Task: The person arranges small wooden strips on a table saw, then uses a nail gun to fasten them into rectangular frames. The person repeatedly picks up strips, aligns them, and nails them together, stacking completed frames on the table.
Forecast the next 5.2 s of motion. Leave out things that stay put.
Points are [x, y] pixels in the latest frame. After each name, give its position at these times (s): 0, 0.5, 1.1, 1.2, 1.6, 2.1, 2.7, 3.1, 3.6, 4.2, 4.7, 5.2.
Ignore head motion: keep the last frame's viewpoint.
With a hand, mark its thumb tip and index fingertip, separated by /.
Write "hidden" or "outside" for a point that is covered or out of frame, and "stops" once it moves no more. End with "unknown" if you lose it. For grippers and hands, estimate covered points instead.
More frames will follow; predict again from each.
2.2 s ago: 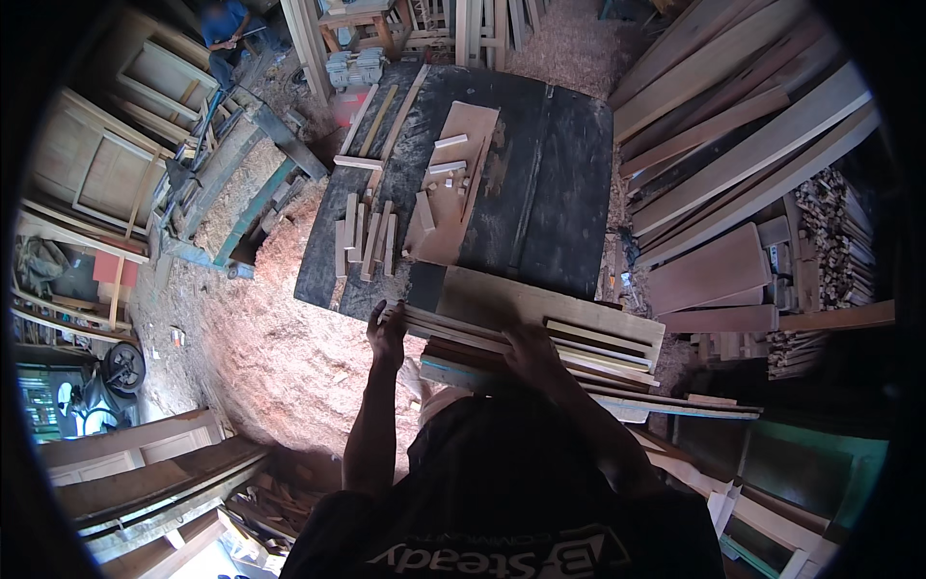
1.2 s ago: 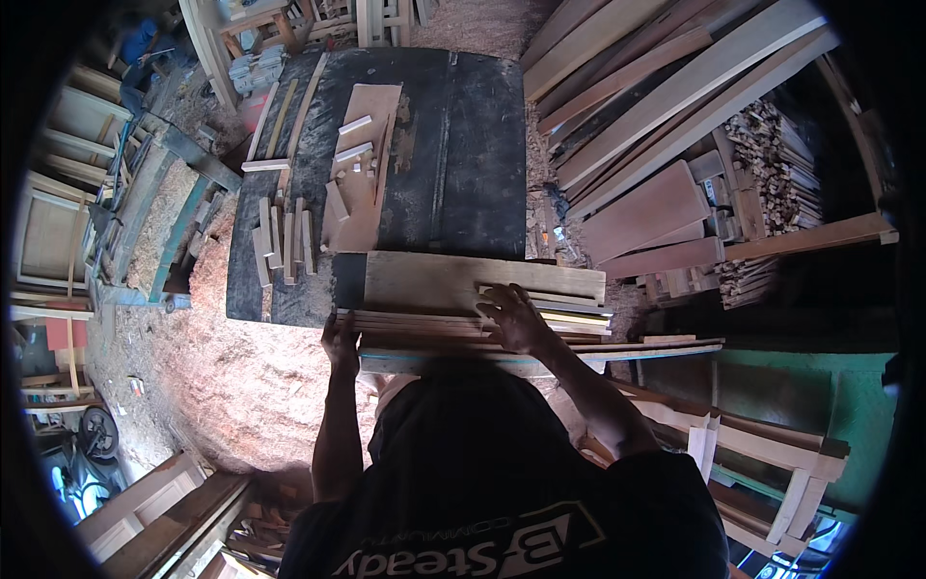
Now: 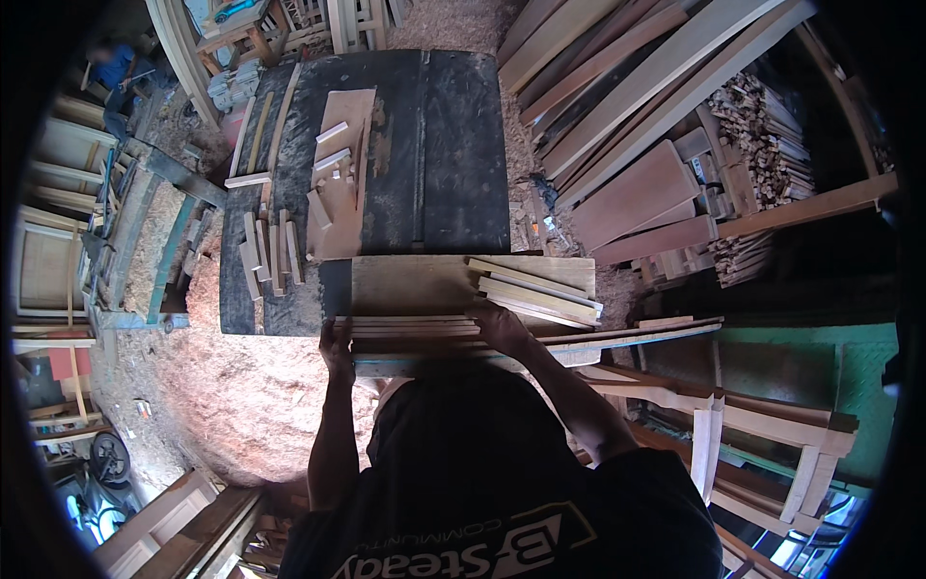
bunch of pale and yellowish wooden strips: [535, 292] [535, 292] [535, 292] [534, 294] [538, 293] [538, 296] [556, 301] [569, 303] [398, 413] [252, 114] [288, 124] [270, 125]
single thin wooden stick: hidden hidden hidden hidden hidden [570, 290] [580, 284] hidden hidden hidden hidden [474, 416]
left hand: [349, 322]/[337, 313] [360, 331]/[347, 314] [437, 341]/[438, 318] [452, 337]/[452, 313] [464, 300]/[457, 267] [491, 306]/[490, 270] [529, 308]/[532, 278] [526, 318]/[546, 276] [377, 451]/[376, 430] [251, 151]/[245, 145] [285, 148]/[267, 139] [213, 262]/[208, 252]
right hand: [475, 321]/[467, 309] [488, 326]/[481, 308] [529, 317]/[533, 296] [531, 320]/[534, 301] [546, 313]/[550, 304] [574, 326]/[589, 287] [586, 330]/[597, 290] [596, 316]/[610, 295] [471, 380]/[462, 333] [360, 346]/[376, 331] [360, 362]/[377, 355] [454, 441]/[455, 430]

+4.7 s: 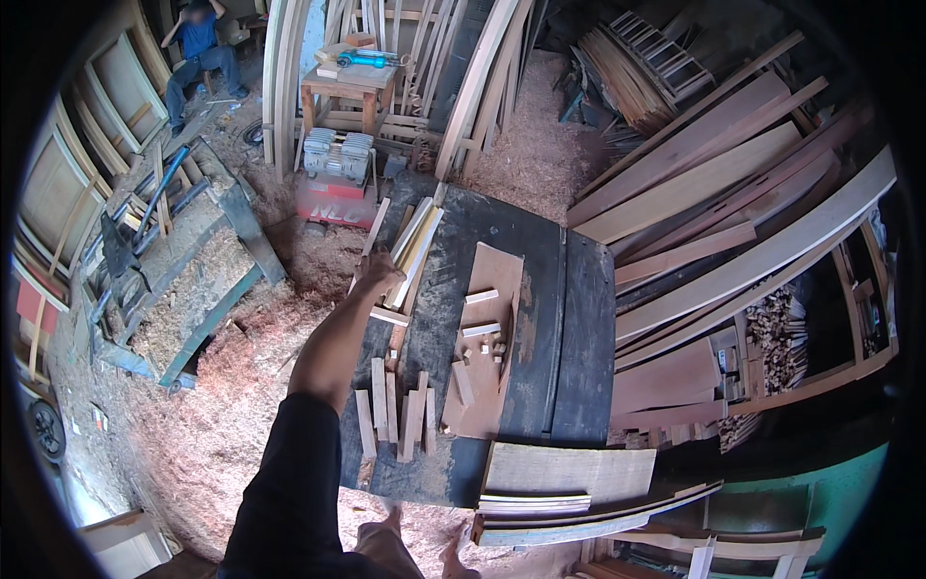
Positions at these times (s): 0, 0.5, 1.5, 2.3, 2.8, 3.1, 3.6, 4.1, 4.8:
single thin wooden stick: hidden [601, 571] [584, 453] [587, 453] [585, 452] [582, 452] [585, 451] [589, 447] [593, 447]
left hand: [402, 275]/[380, 252] [328, 404]/[328, 394] [553, 533]/[546, 500] [556, 531]/[550, 501] [550, 532]/[551, 499] [549, 531]/[551, 500] [555, 526]/[551, 494] [561, 527]/[557, 492] [565, 525]/[558, 489]
right hand: [502, 537]/[506, 528] outside [579, 484]/[583, 479] [583, 492]/[582, 490] [582, 496]/[579, 492] [581, 495]/[578, 492] [582, 494]/[579, 493] [583, 489]/[582, 489] [587, 482]/[590, 487]

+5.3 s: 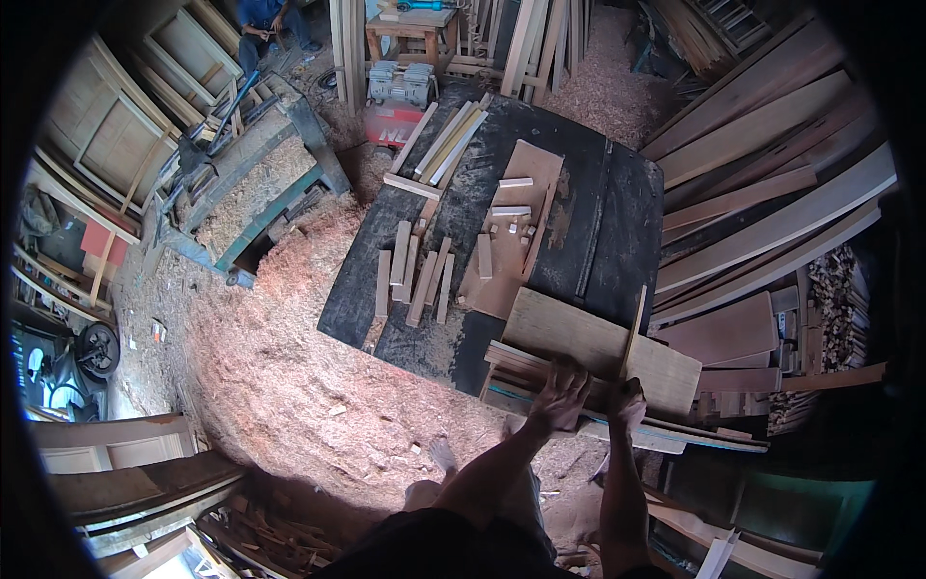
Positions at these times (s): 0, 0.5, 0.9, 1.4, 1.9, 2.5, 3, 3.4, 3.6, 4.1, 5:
wooden crosscut sled: [596, 365] [606, 315] [613, 299] [610, 296] [619, 297] [589, 354] [592, 383] [596, 378] [601, 374] [601, 372] [595, 378]
bundle of even wooden strips: [550, 372] [568, 315] [574, 298] [577, 301] [572, 299] [555, 365] [549, 389] [557, 386] [562, 382] [568, 383] [562, 389]
single thin wooden stick: [632, 339] [644, 289] [647, 274] [687, 270] [710, 302] [568, 336] [444, 364] [379, 348] [391, 359] [407, 360] [403, 351]
left hand: [586, 412]/[588, 373] [608, 363]/[604, 315] [618, 343]/[609, 298] [615, 346]/[607, 300] [610, 347]/[602, 301] [591, 413]/[589, 367] [583, 439]/[585, 395] [589, 441]/[590, 394] [591, 441]/[592, 393] [585, 428]/[591, 384] [589, 439]/[589, 393]
right hand: [623, 381]/[625, 388] [639, 326]/[642, 336] [643, 309]/[646, 317] [674, 309]/[675, 306] [675, 328]/[677, 326] [620, 357]/[618, 346] [509, 373]/[508, 362] [426, 376]/[433, 363] [432, 379]/[438, 368] [449, 378]/[454, 366] [443, 374]/[449, 361]

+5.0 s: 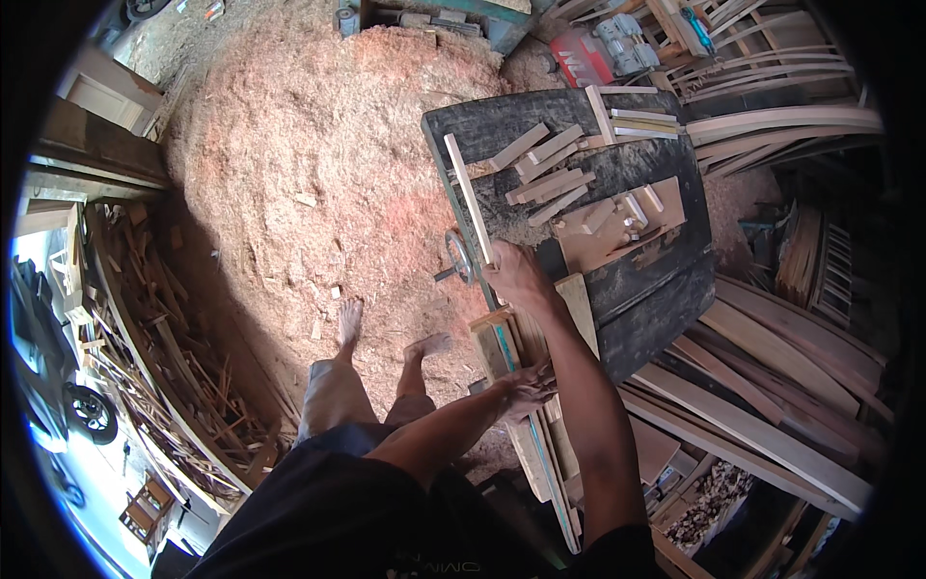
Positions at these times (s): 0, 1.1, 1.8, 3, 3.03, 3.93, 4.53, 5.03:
bundle of even wooden strips: [538, 363] [527, 356] [529, 360] [518, 353] [521, 352] [558, 338] stops
single thin wooden stick: [472, 210] [575, 500] [589, 385] [598, 386] [601, 386] [613, 369] stops
left hand: [523, 421]/[554, 387] [507, 414]/[543, 377] [510, 417]/[544, 381] [509, 416]/[546, 382] [510, 415]/[547, 381] [540, 395]/[575, 360] stops
right hand: [485, 262]/[500, 257] [553, 477]/[557, 481] [558, 406]/[561, 411] [545, 410]/[567, 412] [547, 408]/[571, 412] [564, 409]/[570, 407] [570, 395]/[578, 399] [571, 395]/[580, 403]

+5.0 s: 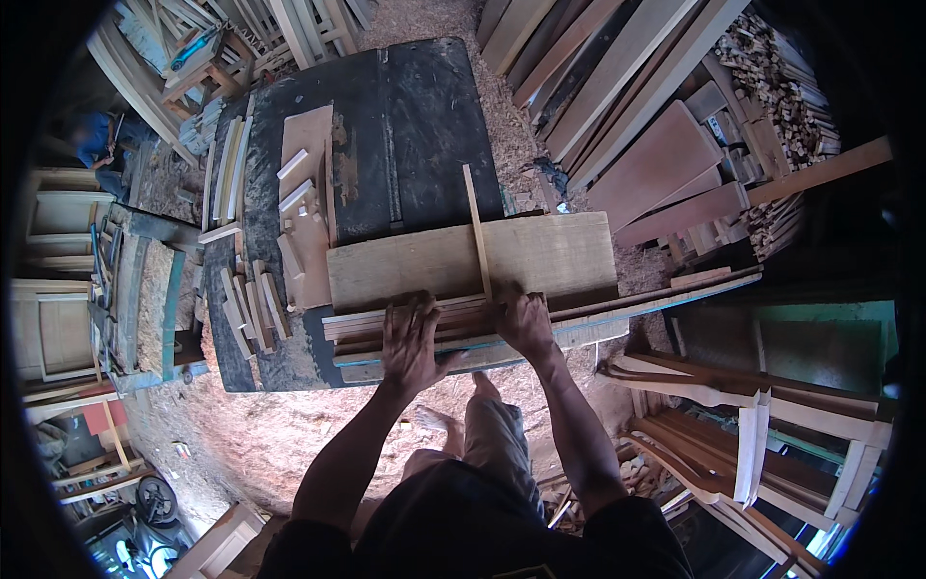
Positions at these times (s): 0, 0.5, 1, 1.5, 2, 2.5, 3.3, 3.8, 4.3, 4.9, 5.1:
wooden crosscut sled: [475, 278] [472, 280] [472, 280] [472, 280] [472, 280] [472, 280] [472, 280] [472, 280] [471, 284] [466, 268] [473, 248]
bundle of even wooden strips: [407, 317] [404, 318] [408, 319] [406, 320] [406, 322] [407, 323] [407, 321] [407, 323] [406, 322] [409, 301] [412, 282]
single thin wooden stick: [479, 237] [482, 236] [479, 237] [475, 240] [481, 240] [481, 241] [481, 240] [483, 240] [483, 240] [541, 224] [516, 234]
left hand: [463, 353]/[436, 314] [454, 351]/[431, 317] [346, 336]/[316, 323] [338, 336]/[319, 319] [338, 336]/[318, 321] [338, 337]/[320, 324] [447, 377]/[415, 314] [440, 374]/[439, 312] [441, 373]/[441, 314] [453, 357]/[444, 300] [451, 341]/[450, 279]
right hand: [494, 302]/[509, 293] [486, 302]/[498, 296] [479, 308]/[501, 306] [480, 262]/[490, 247] [494, 258]/[493, 262] [487, 258]/[492, 255] [489, 259]/[496, 255] [492, 259]/[495, 254] [488, 262]/[490, 252] [531, 259]/[534, 253] [510, 281]/[521, 269]

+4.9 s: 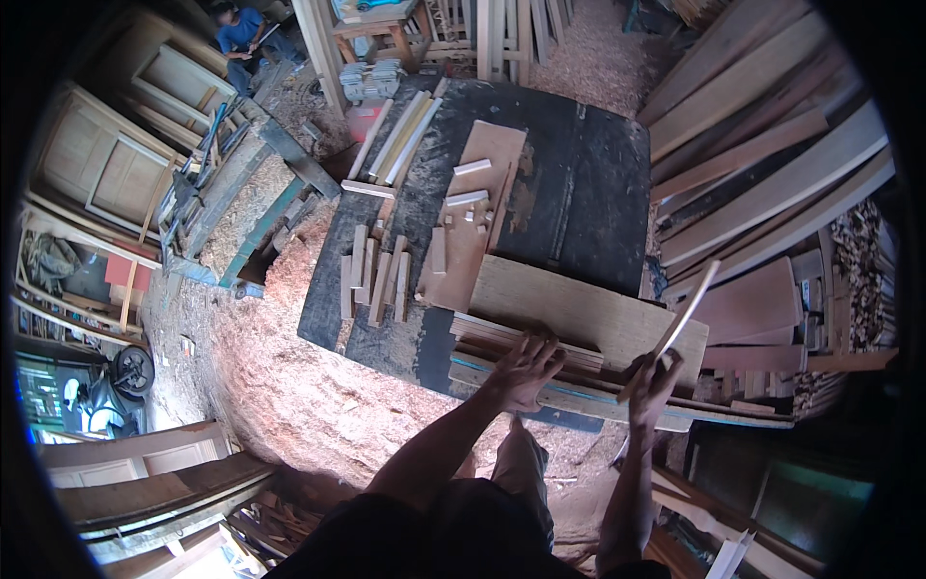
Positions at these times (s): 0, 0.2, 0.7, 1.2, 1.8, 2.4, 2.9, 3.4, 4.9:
wooden crosscut sled: [582, 334] [590, 318] [599, 280] [602, 258] [604, 249] [605, 240] [606, 230] [592, 304] [568, 368]
bundle of even wooden strips: [527, 342] [534, 326] [546, 284] [553, 260] [556, 243] [564, 237] [565, 224] [540, 312] [523, 384]
single thin wooden stick: [671, 330] [639, 326] [600, 299] [601, 270] [601, 259] [602, 246] [603, 230] [577, 319] [513, 376]
left hand: [538, 405]/[559, 354] [543, 391]/[568, 338] [564, 350]/[586, 294] [573, 326]/[592, 268] [588, 304]/[600, 257] [574, 308]/[594, 246] [573, 285]/[594, 232] [544, 369]/[564, 321] [536, 442]/[529, 427]
right hand: [654, 354]/[654, 350] [618, 362]/[629, 356] [604, 321]/[615, 303] [604, 295]/[616, 277] [606, 283]/[618, 266] [607, 271]/[619, 255] [610, 258]/[620, 243] [585, 351]/[595, 329] [542, 408]/[542, 372]

